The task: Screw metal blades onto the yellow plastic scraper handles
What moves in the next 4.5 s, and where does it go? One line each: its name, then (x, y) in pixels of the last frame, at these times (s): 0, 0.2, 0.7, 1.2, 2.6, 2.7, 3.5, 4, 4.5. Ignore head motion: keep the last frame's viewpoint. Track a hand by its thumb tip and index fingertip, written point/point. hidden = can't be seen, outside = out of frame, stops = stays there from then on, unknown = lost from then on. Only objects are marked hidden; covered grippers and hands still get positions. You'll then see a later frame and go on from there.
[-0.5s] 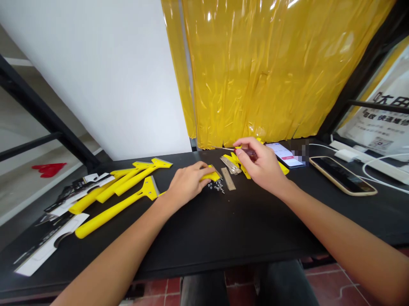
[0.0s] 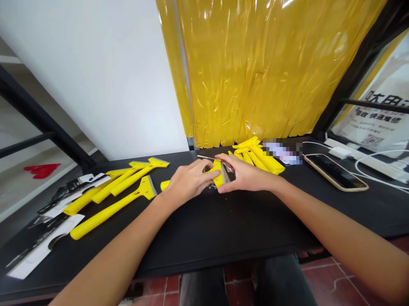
small screwdriver: (217, 161) (220, 166) (217, 164) (231, 158) (224, 163) (223, 166) (230, 154) (242, 146) (249, 154)
small yellow clamp plate: hidden hidden hidden (218, 174) (217, 174) (219, 177) (225, 163) (239, 153) (242, 158)
left hand: (212, 178)/(218, 175) (211, 181)/(213, 179) (212, 182)/(213, 181) (210, 178)/(212, 175) (211, 179)/(210, 177) (213, 183)/(212, 181) (211, 180)/(209, 178) stops
right hand: (220, 190)/(213, 157) (219, 195)/(214, 163) (222, 200)/(218, 167) (219, 163)/(223, 165) (219, 187)/(217, 159) (223, 194)/(216, 160) (225, 179)/(221, 154) (236, 164)/(237, 140) (243, 170)/(243, 153)

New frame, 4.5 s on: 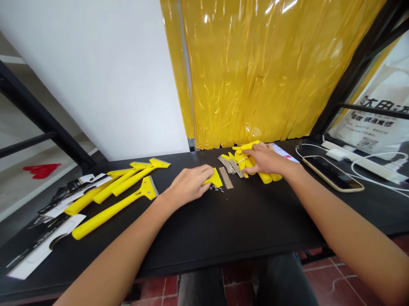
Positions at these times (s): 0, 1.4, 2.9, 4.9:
yellow plastic scraper: (192, 184) (193, 181) (192, 180) (268, 169)
yellow plastic scraper: (118, 207) (118, 207) (118, 207) (158, 195)
small screwdriver: (249, 156) (235, 158) (242, 144) (264, 148)
left hand: (207, 181)/(213, 178) (211, 178)/(209, 176) (211, 175)/(209, 174) (179, 186)/(173, 183)
right hand: (243, 170)/(243, 154) (232, 155)/(233, 162) (243, 141)/(241, 146) (252, 149)/(264, 148)

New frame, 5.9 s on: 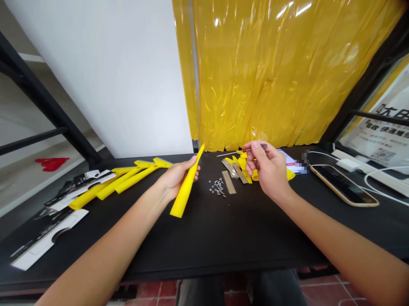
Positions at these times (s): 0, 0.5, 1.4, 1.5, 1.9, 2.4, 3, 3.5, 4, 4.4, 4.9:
yellow plastic scraper: (188, 182) (194, 187) (193, 188) (192, 187) (194, 194) (199, 195) (197, 201) (197, 199) stops
small screwdriver: (245, 150) (238, 159) (237, 160) (237, 160) (233, 168) (234, 170) (236, 170) (235, 168) (235, 165) (235, 163) (236, 162)
left hand: (199, 158)/(199, 164) (211, 165)/(207, 171) (211, 165)/(214, 170) (211, 166)/(213, 171) (212, 172)/(213, 178) (214, 175)/(214, 183) (218, 181)/(217, 187) (216, 178)/(216, 185) (215, 176)/(215, 184) stops
right hand: (253, 144)/(246, 150) (240, 160)/(235, 160) (239, 160)/(234, 161) (239, 160)/(234, 160) (233, 163)/(230, 166) (232, 174)/(222, 165) (236, 164)/(230, 160) (234, 165)/(228, 158) (235, 165)/(234, 163) (233, 166)/(234, 158) (238, 156)/(232, 158)

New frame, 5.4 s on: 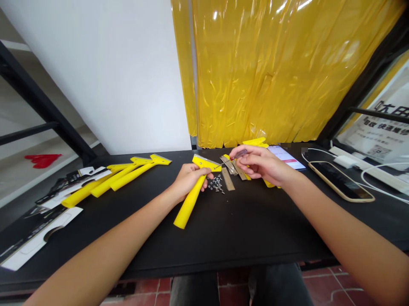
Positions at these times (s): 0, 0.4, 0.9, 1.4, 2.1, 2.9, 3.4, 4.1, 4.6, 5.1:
left hand: (214, 170)/(213, 178) (213, 171)/(213, 178) (214, 171)/(213, 179) (214, 172)/(212, 180) (214, 172)/(213, 179) (215, 172)/(213, 179) (214, 172)/(212, 179) (213, 172)/(212, 179) (213, 172)/(213, 180) (217, 178)/(215, 186)
right hand: (239, 161)/(231, 157) (239, 166)/(233, 161) (239, 149)/(240, 159) (240, 153)/(246, 161) (240, 149)/(241, 149) (228, 160)/(236, 161) (236, 155)/(238, 155) (233, 160)/(228, 152) stops

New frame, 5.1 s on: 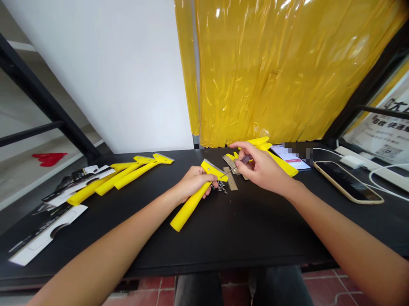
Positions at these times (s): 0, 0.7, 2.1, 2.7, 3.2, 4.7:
yellow plastic scraper: (194, 199) (189, 196) (189, 178) (192, 189) (194, 186) (191, 191)
small screwdriver: (239, 164) (240, 164) (251, 150) (236, 165) stops
left hand: (220, 178)/(218, 186) (216, 172)/(208, 181) (212, 164)/(209, 173) (213, 162)/(211, 165) (214, 160)/(212, 163) (213, 165)/(210, 168)
right hand: (236, 163)/(230, 150) (235, 163)/(231, 162) (246, 148)/(245, 152) (230, 164)/(233, 174) (231, 161)/(233, 175) (230, 167)/(235, 172)

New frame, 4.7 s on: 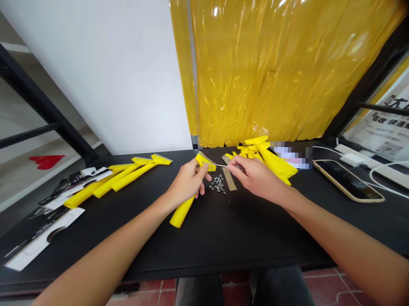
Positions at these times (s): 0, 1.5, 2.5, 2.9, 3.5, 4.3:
yellow plastic scraper: (190, 192) (191, 196) (190, 193) (191, 193) (193, 197) (199, 207)
left hand: (211, 165)/(209, 168) (213, 168)/(211, 172) (210, 166)/(209, 170) (212, 165)/(210, 169) (215, 169)/(212, 170) (225, 178)/(223, 178)
right hand: (229, 167)/(234, 173) (232, 164)/(228, 155) (233, 159)/(240, 169) (229, 164)/(237, 167) (236, 158)/(234, 157) (234, 160)/(231, 158)

